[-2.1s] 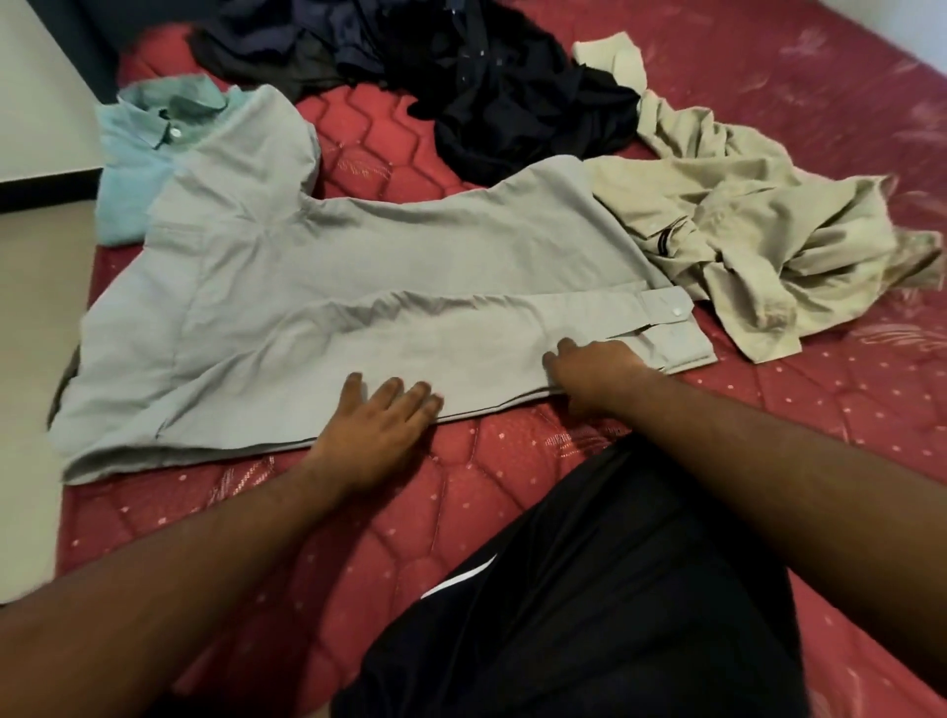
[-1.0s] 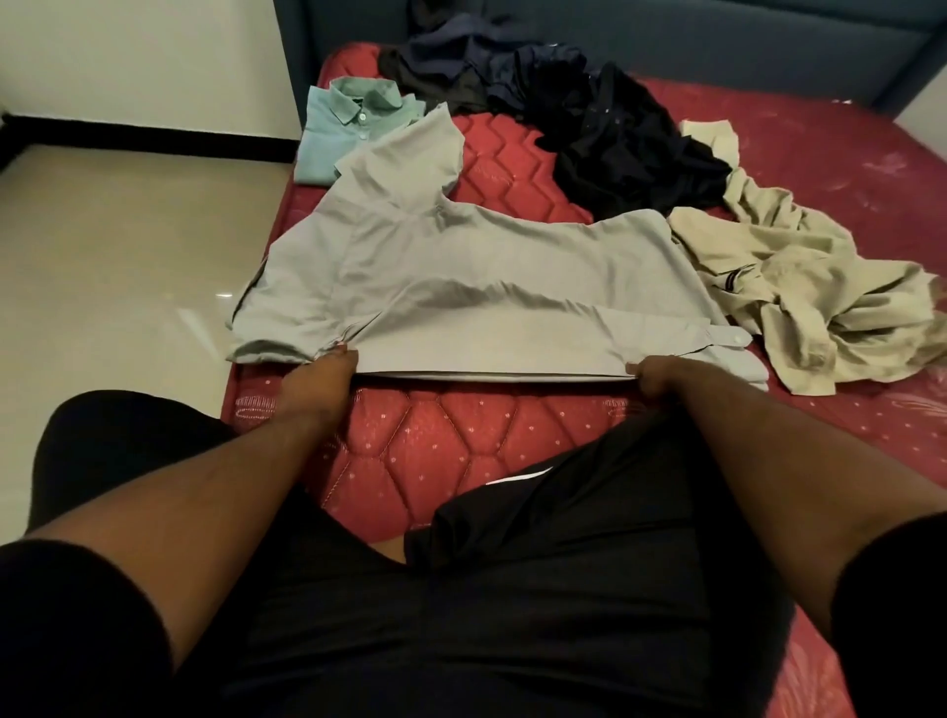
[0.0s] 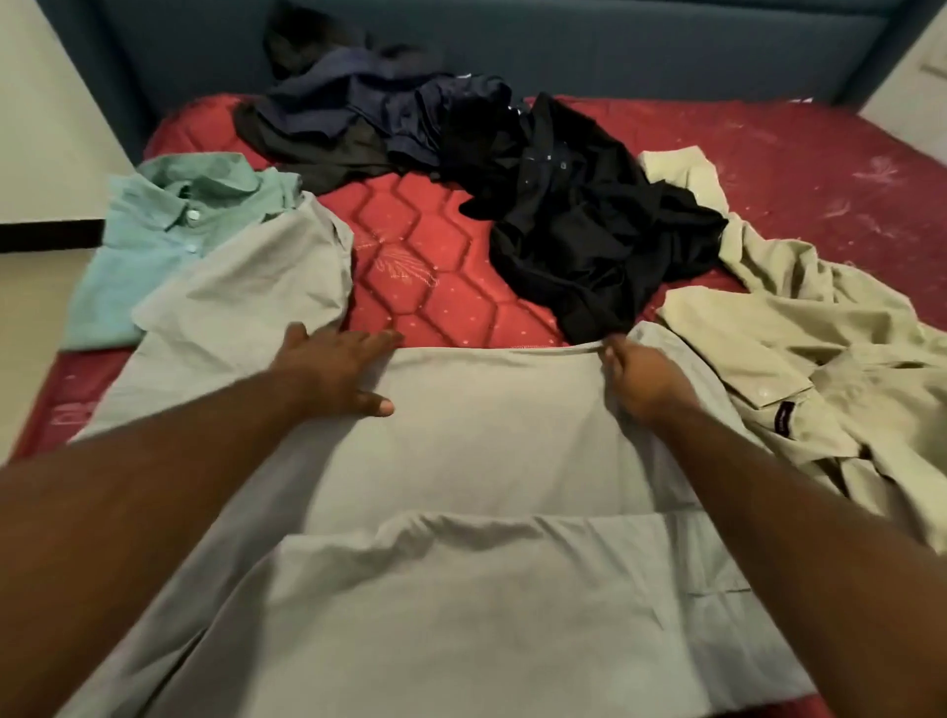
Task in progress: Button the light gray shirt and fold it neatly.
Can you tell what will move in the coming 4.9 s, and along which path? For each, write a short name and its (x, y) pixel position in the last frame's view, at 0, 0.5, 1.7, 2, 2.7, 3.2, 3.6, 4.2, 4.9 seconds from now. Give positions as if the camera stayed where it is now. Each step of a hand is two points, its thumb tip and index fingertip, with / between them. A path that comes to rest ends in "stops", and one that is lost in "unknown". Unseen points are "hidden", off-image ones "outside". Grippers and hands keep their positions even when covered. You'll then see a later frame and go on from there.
light gray shirt: (444, 496) (405, 542) (484, 590) (500, 596) (552, 616) (543, 630) (481, 557) (431, 578) (435, 607)
left hand: (389, 403)/(391, 335) (334, 407)/(307, 409) (656, 475)/(618, 459) (645, 472)/(653, 437) (762, 443)/(766, 443) (734, 536)/(753, 526) (712, 500)/(725, 510) (659, 510)/(654, 491) (771, 623)/(745, 501)
right hand: (609, 353)/(608, 340) (671, 372)/(662, 357) (734, 432)/(719, 424) (731, 446)/(708, 408) (773, 541)/(767, 543) (804, 593)/(808, 583) (763, 539)/(749, 489) (663, 551)/(653, 533) (838, 488)/(815, 473)

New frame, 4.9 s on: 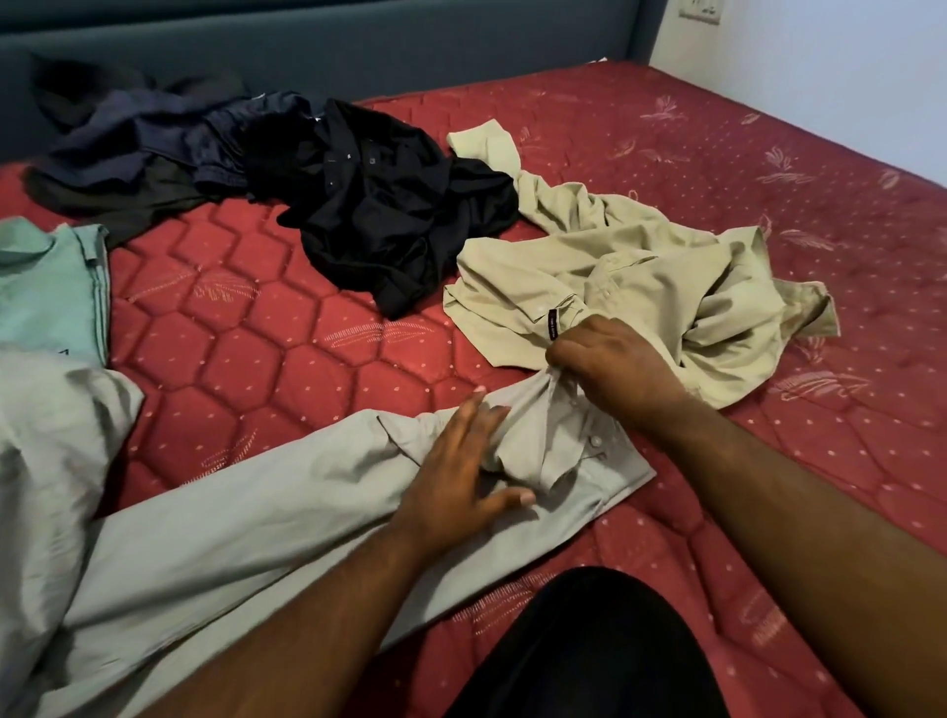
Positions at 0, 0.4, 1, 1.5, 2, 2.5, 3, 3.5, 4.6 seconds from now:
light gray shirt: (237, 563) (240, 564) (370, 527) (389, 532) (261, 473) (249, 505) (229, 539) (178, 569) (107, 634)
left hand: (536, 489)/(508, 401) (529, 437)/(533, 433) (499, 283)/(505, 242) (507, 389)/(500, 363) (511, 349)/(508, 345) (454, 395)/(442, 350) (384, 489)/(347, 437) (311, 557)/(293, 487) outside
right hand: (574, 369)/(556, 363) (580, 350)/(557, 335) (557, 337)/(555, 347) (560, 369)/(554, 340) (481, 368)/(473, 375) (578, 260)/(567, 294) (587, 364)/(585, 355) (564, 375)/(563, 349) outside/(23, 654)

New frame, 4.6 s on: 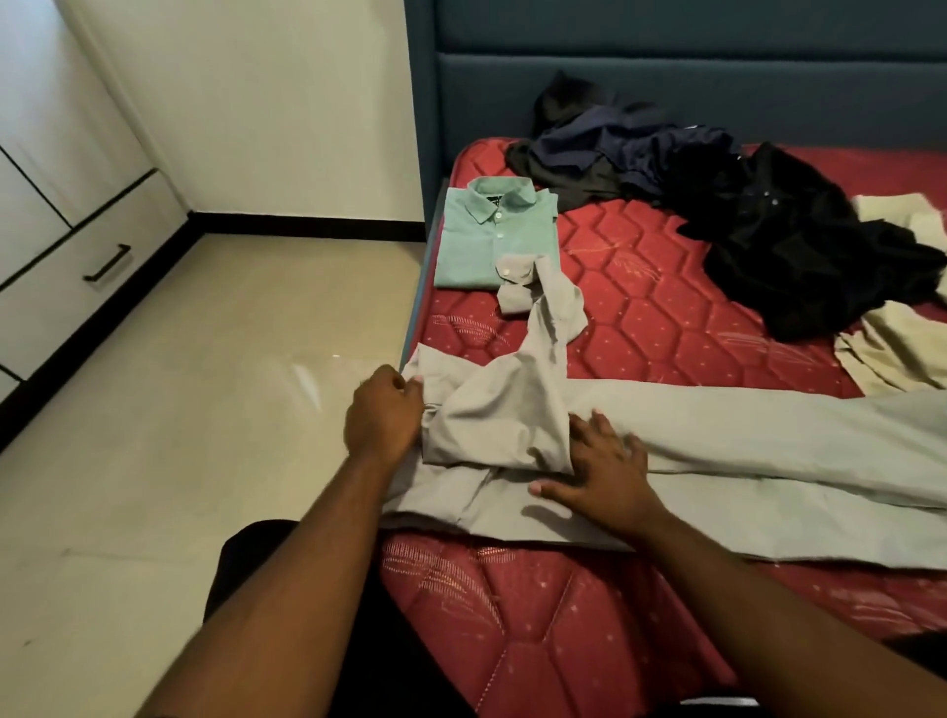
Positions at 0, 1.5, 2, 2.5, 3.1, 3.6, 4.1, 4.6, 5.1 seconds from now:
light gray shirt: (621, 452) (614, 456) (639, 457) (643, 458) (650, 447) (663, 459) (669, 472) (662, 489) (685, 529)
left hand: (417, 380)/(398, 389) (713, 472)/(705, 449) (733, 476)/(715, 479) (789, 456)/(769, 421) (789, 450)/(766, 400) (656, 414)/(649, 392) (548, 491)/(555, 457) (523, 551)/(524, 530) (512, 514)/(516, 523)
right hand: (530, 486)/(544, 438) (852, 479)/(861, 470) outside (931, 429)/outside (798, 422)/(804, 390) (676, 385)/(677, 395) (748, 533)/(760, 511) (688, 475)/(663, 460) (804, 586)/(812, 545)

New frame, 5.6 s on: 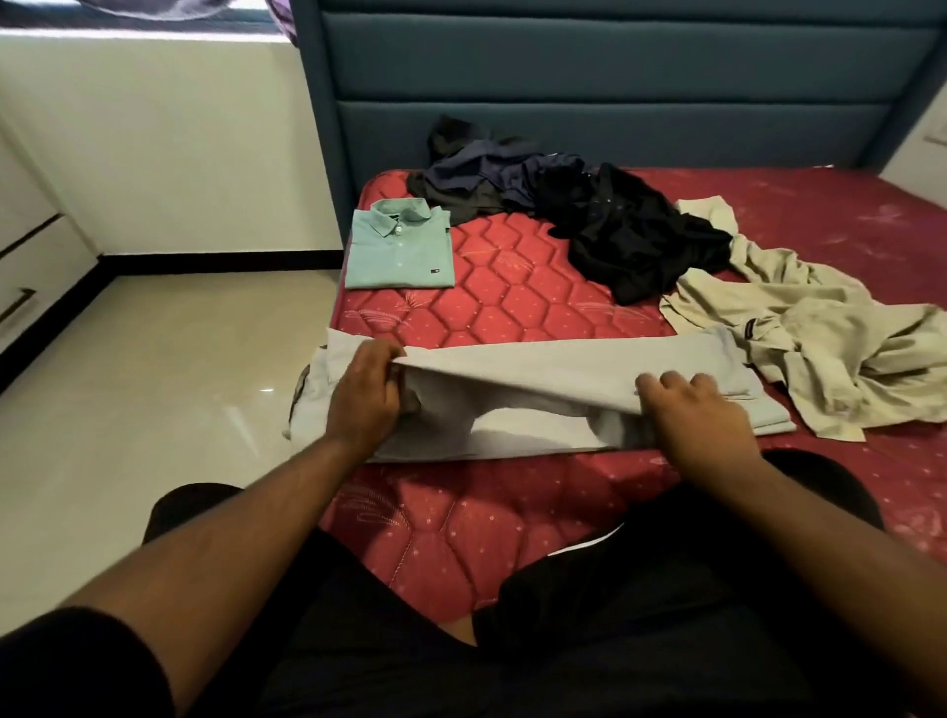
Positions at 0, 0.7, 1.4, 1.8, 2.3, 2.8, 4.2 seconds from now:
left hand: (392, 378)/(402, 359) (401, 359)/(410, 358) (591, 376)/(589, 345) (639, 385)/(624, 354) (653, 403)/(640, 362) (440, 354)/(435, 340) (568, 372)/(549, 341)
right hand: (654, 408)/(650, 390) (673, 386)/(683, 371) (673, 353)/(680, 347) (696, 358)/(715, 336) (715, 364)/(730, 354) (571, 398)/(576, 403) (592, 370)/(596, 348)

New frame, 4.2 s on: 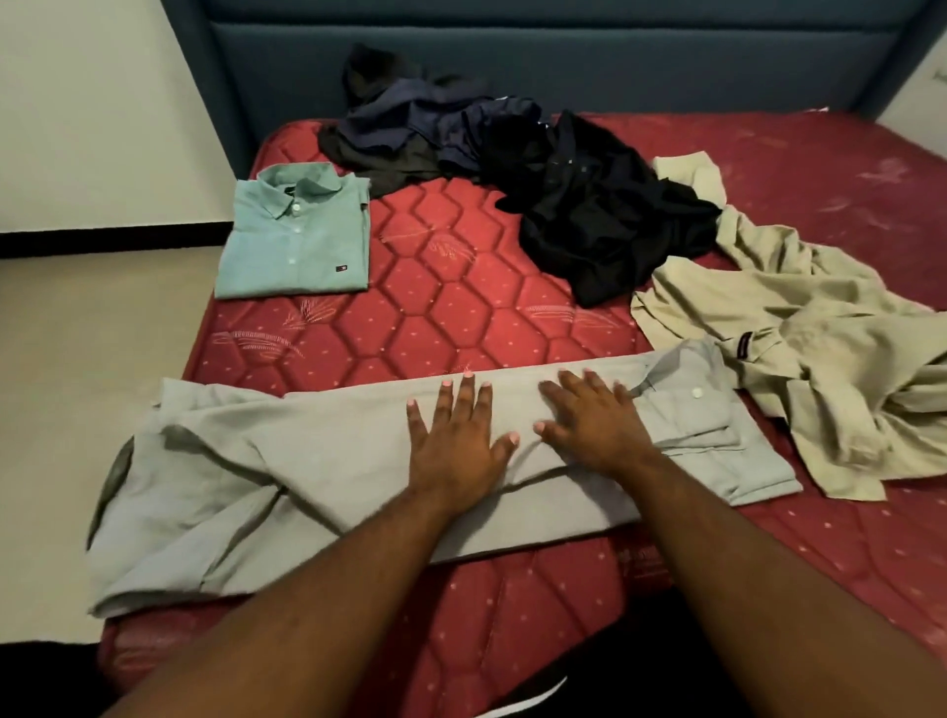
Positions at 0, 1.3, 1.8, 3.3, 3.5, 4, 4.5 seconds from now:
light gray shirt: (429, 474) (448, 458) (435, 457) (443, 470) (436, 468) (452, 468) (456, 456)
left hand: (507, 430)/(483, 380) (166, 407)/(150, 407) (208, 388)/(181, 390) (445, 422)/(415, 391) (540, 429)/(519, 386) (681, 425)/(646, 378) (674, 419)/(658, 385)
right hand: (541, 420)/(549, 382) (371, 406)/(362, 400) (355, 380)/(359, 361) (589, 409)/(597, 364) (569, 422)/(570, 371) (689, 375)/(732, 377) (694, 402)/(708, 365)

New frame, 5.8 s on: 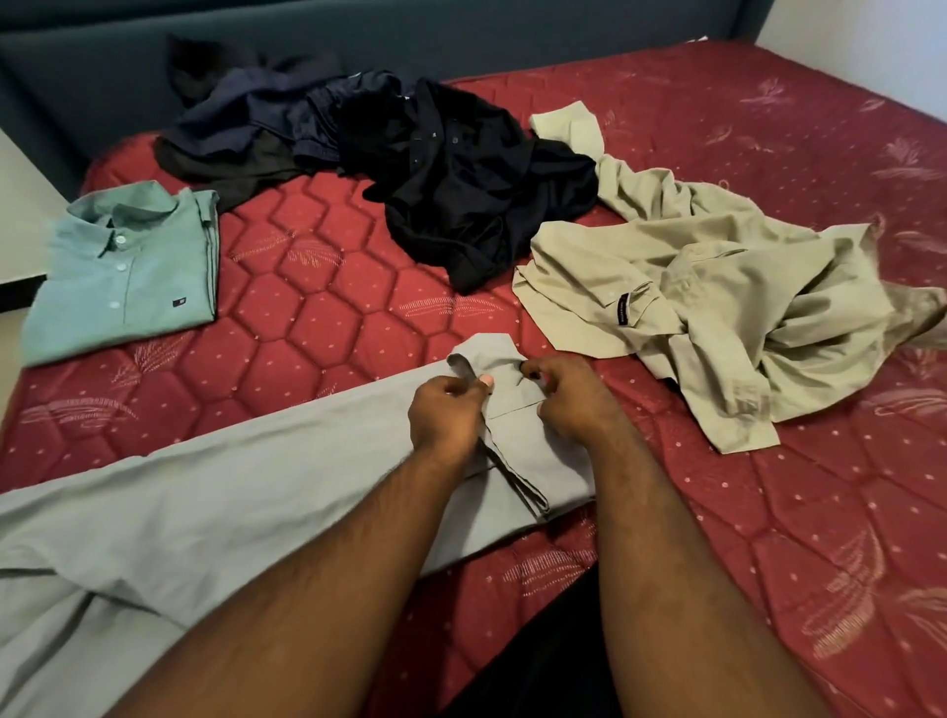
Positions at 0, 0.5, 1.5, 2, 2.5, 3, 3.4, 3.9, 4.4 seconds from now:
light gray shirt: (296, 503) (297, 499) (297, 497) (300, 503) (281, 511) (276, 511) (270, 497) (350, 517) (272, 486)
left hand: (487, 373)/(477, 385) (508, 340)/(506, 342) (487, 334)/(517, 366) (543, 403)/(565, 386) (475, 357)/(510, 400) (462, 392)/(415, 377) (495, 374)/(469, 367) (506, 379)/(496, 319) (490, 369)/(473, 310)
right hand: (554, 409)/(518, 373) (576, 394)/(553, 384) (564, 387)/(557, 368) (555, 363)/(544, 383) (533, 394)/(530, 381) (541, 380)/(536, 375) (504, 411)/(527, 377) (533, 431)/(556, 387) (478, 484)/(539, 396)

